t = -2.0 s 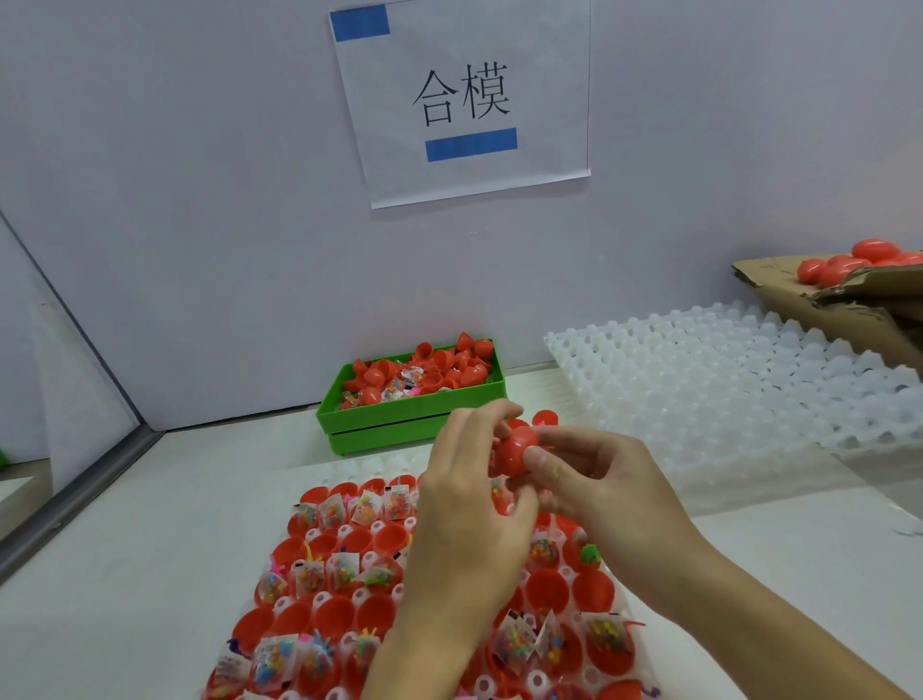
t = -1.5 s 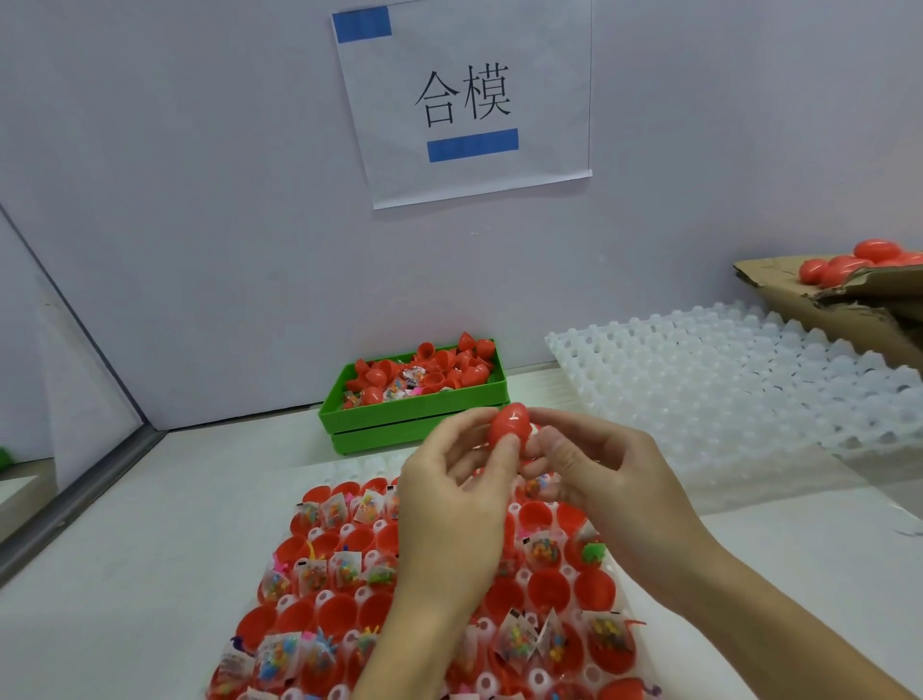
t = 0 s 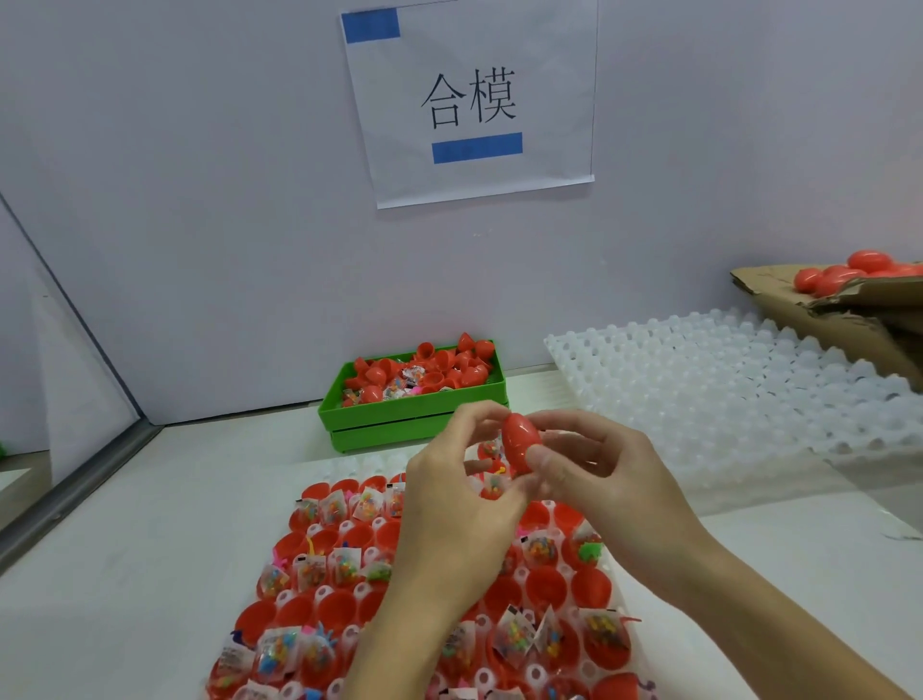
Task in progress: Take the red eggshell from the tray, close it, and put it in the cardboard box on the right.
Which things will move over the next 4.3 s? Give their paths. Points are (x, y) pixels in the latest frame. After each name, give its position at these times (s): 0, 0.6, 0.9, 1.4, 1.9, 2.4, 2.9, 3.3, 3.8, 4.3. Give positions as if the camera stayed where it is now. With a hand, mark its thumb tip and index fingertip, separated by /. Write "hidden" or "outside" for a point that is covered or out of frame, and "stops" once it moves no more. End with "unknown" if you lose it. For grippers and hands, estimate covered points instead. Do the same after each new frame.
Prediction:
red plastic eggshell: (521, 443) (732, 246) hidden hidden hidden hidden hidden hidden hidden hidden
red plastic eggshell: (490, 450) (490, 450) (490, 450) (490, 450) (482, 437) (455, 407) (499, 434) (539, 450) (555, 442) (555, 449)
left hand: (549, 460)/(528, 415) (615, 425)/(600, 380) (575, 426)/(578, 398) (478, 422)/(495, 417) (450, 420)/(465, 412) (485, 437)/(446, 401) (534, 453)/(520, 440) (564, 469)/(551, 450) (558, 449)/(555, 421) (555, 446)/(565, 422)
right hand: (524, 447)/(513, 421) (751, 235)/(725, 248) (761, 270)/(747, 266) (548, 396)/(522, 396) (504, 409)/(506, 417) (507, 380)/(508, 385) (533, 421)/(539, 430) (569, 442)/(551, 422) (591, 434)/(579, 417) (570, 453)/(565, 425)

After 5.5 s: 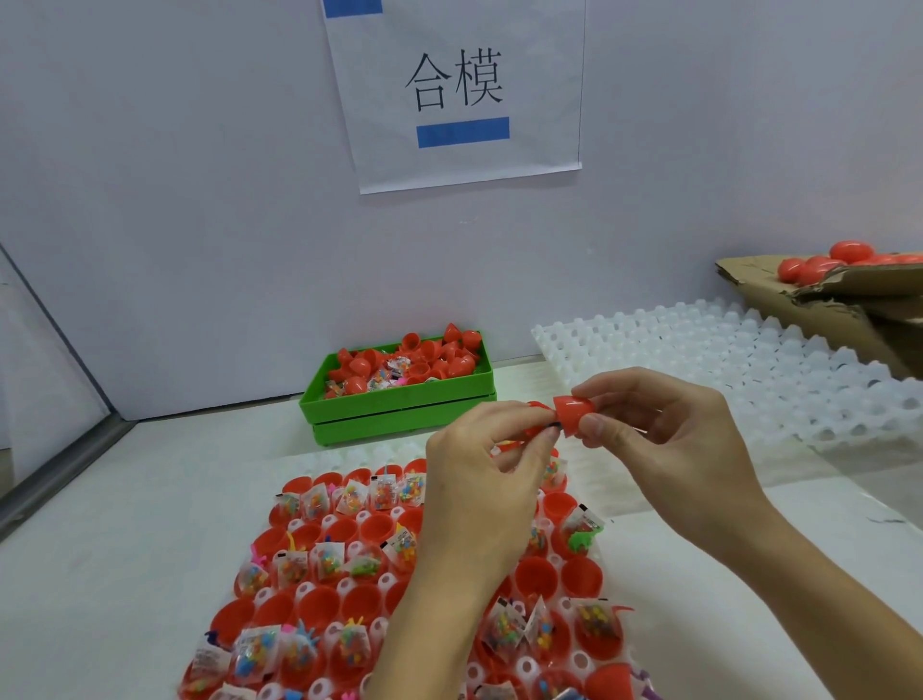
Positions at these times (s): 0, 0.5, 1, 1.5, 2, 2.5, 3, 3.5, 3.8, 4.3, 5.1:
red plastic eggshell: (561, 417) (558, 417) (562, 419) (561, 421) (561, 423) (562, 427) (564, 430) (555, 443) (541, 441) (554, 432) (556, 430)
left hand: (555, 426)/(563, 403) (561, 430)/(543, 389) (560, 434)/(555, 392) (566, 438)/(560, 394) (567, 441)/(557, 395) (560, 434)/(553, 396) (567, 444)/(566, 395) (549, 458)/(564, 437) (541, 459)/(545, 438) (584, 458)/(536, 387) (579, 444)/(573, 403)
right hand: (574, 425)/(572, 397) (569, 429)/(571, 399) (569, 435)/(566, 397) (574, 436)/(563, 394) (579, 440)/(563, 396) (572, 442)/(564, 404) (574, 442)/(562, 405) (573, 444)/(550, 411) (555, 441)/(527, 411) (558, 426)/(525, 417) (561, 427)/(525, 406)

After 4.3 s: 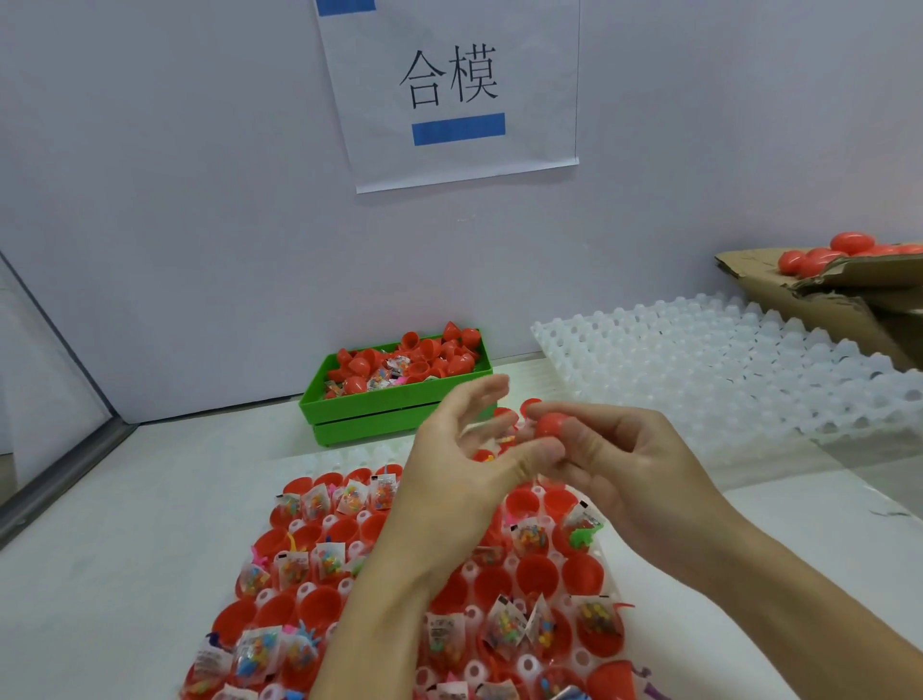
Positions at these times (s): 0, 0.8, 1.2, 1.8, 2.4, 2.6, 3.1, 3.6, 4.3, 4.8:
red plastic eggshell: (552, 429) (554, 427) (561, 425) (554, 423) (548, 442) (546, 429) (481, 397) (497, 397) (550, 432) (550, 429)
left hand: (582, 454)/(535, 384) (578, 441)/(572, 400) (544, 416)/(566, 435) (572, 436)/(556, 405) (557, 460)/(561, 441) (570, 437)/(556, 424) (466, 386)/(507, 385) (510, 397)/(494, 381) (560, 448)/(557, 362) (571, 444)/(557, 411)
right hand: (556, 423)/(523, 414) (559, 424)/(523, 404) (538, 463)/(533, 398) (568, 417)/(550, 396) (559, 438)/(552, 421) (566, 417)/(548, 403) (609, 385)/(562, 391) (596, 393)/(553, 400) (558, 424)/(537, 416) (574, 415)/(545, 412)

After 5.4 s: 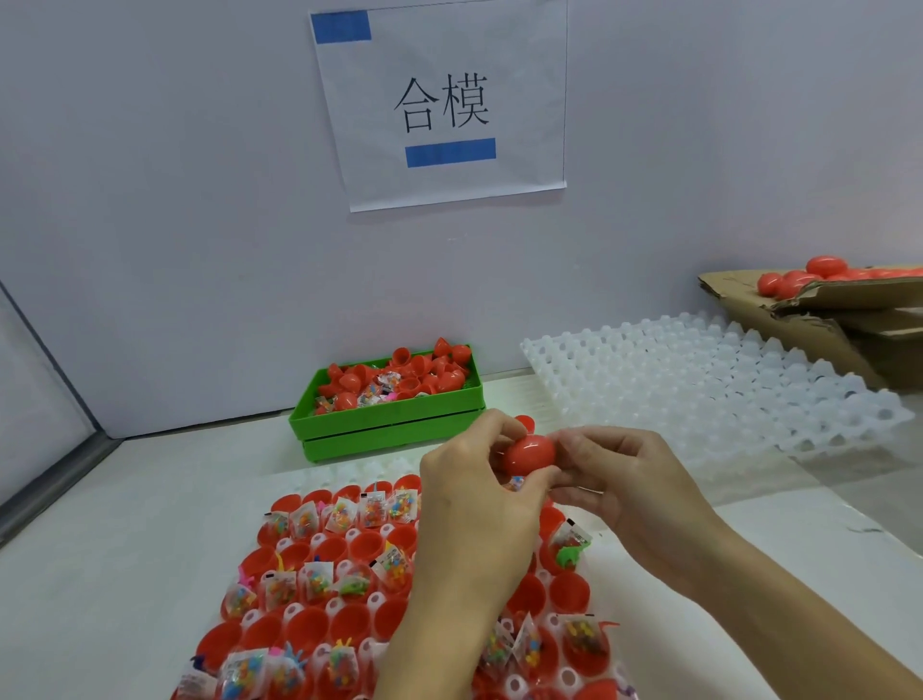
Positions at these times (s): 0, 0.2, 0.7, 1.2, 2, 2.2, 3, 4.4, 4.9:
red plastic eggshell: (529, 456) (527, 456) (583, 406) hidden hidden hidden hidden hidden hidden
red plastic eggshell: hidden hidden (496, 442) (496, 442) (496, 442) (492, 441) (538, 449) (564, 459) (553, 458)
small candy packet with white slip: hidden hidden (478, 453) (478, 453) (478, 453) (478, 453) (478, 453) (454, 461) (527, 423)
left hand: (571, 458)/(549, 436) (555, 459)/(541, 409) (572, 443)/(532, 382) (572, 440)/(549, 400) (539, 465)/(544, 486) (524, 463)/(538, 489) (445, 464)/(437, 439) (451, 461)/(450, 458) (528, 413)/(524, 411)
right hand: (557, 435)/(535, 443) (542, 442)/(531, 437) (593, 383)/(569, 410) (748, 273)/(716, 282) (504, 404)/(488, 396) (501, 419)/(491, 424) (548, 437)/(546, 439) (582, 451)/(562, 459) (571, 455)/(571, 476)

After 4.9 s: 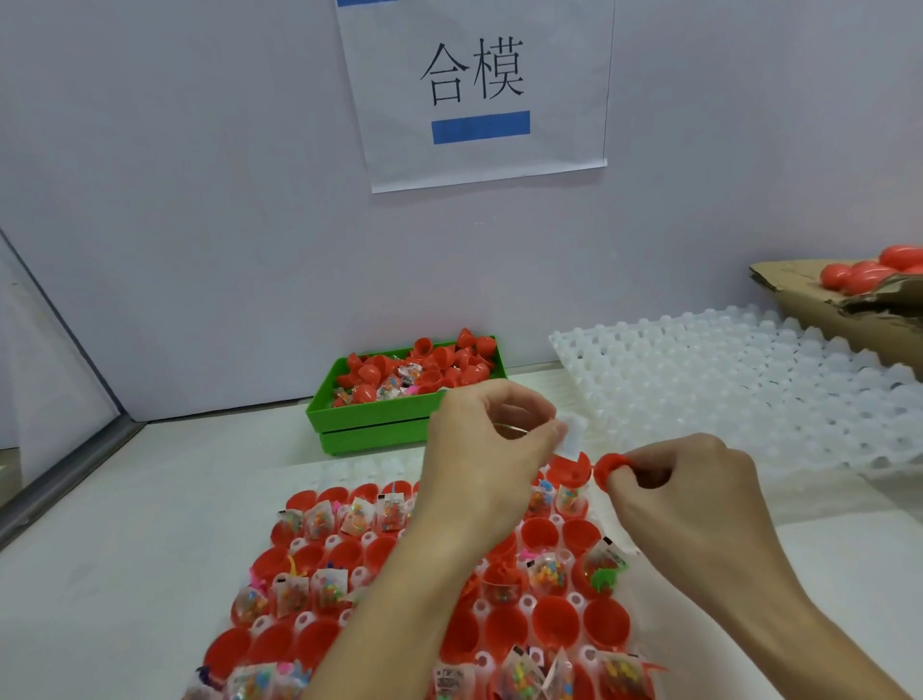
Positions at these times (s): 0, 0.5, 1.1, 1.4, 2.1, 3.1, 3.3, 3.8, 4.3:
red plastic eggshell: (591, 471) (605, 461) (597, 457) (598, 455) (606, 456) (604, 445) (602, 447) (600, 445) (627, 445)
small candy packet with white slip: (568, 436) (589, 442) (573, 441) (577, 441) (584, 449) (566, 440) (571, 431) (566, 431) (561, 414)
left hand: (564, 419)/(560, 416) (598, 426)/(591, 424) (582, 434)/(598, 415) (561, 418)/(583, 391) (594, 446)/(604, 431) (589, 426)/(600, 430) (589, 416)/(600, 419) (576, 407)/(574, 407) (561, 393)/(562, 378)
right hand: (610, 465)/(608, 489) (614, 455)/(628, 480) (603, 444)/(603, 468) (604, 445)/(605, 467) (613, 445)/(612, 465) (616, 430)/(621, 466) (609, 430)/(619, 460) (612, 433)/(614, 461) (655, 449)/(616, 465)

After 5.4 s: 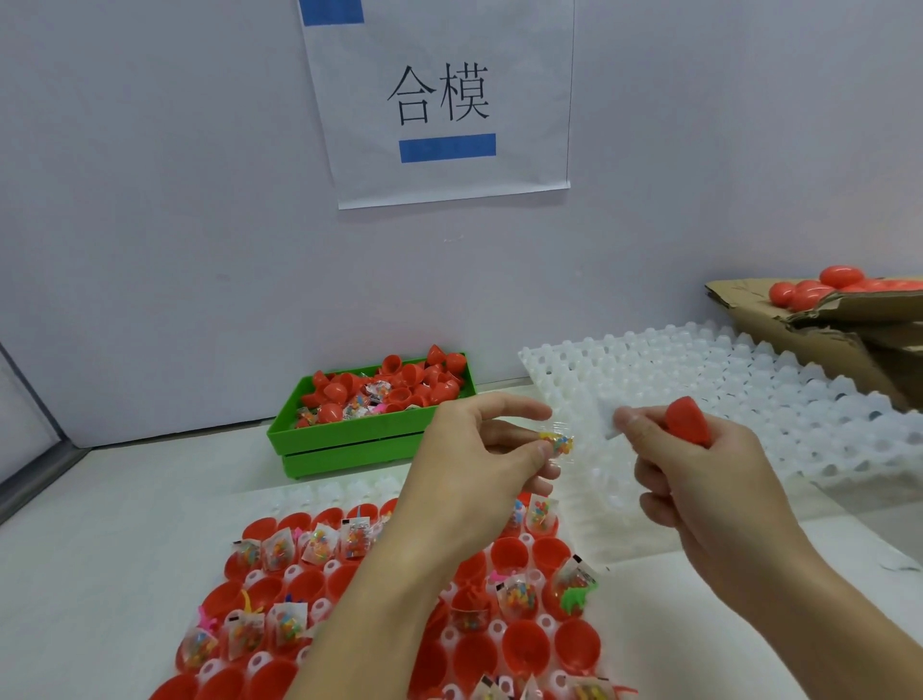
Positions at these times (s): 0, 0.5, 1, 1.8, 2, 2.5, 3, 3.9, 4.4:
red plastic eggshell: (688, 424) (649, 445) (630, 448) (583, 470) (583, 469) (583, 464) (579, 470) (591, 444) (593, 448)
small blue toy: hidden hidden hidden hidden hidden hidden hidden (464, 484) (469, 453)
left hand: (547, 444)/(557, 416) (549, 445)/(558, 412) (535, 441)/(543, 426) (554, 431)/(558, 430) (552, 422)/(557, 420) (567, 430)/(574, 432) (559, 412)/(572, 418) (474, 462)/(470, 448) (471, 428)/(466, 448)
right hand: (612, 414)/(612, 435) (573, 438)/(579, 461) (574, 449)/(584, 448) (556, 476)/(585, 516) (555, 473)/(590, 519) (544, 456)/(605, 520) (547, 465)/(546, 503) (568, 448)/(563, 492) (568, 448)/(567, 495)

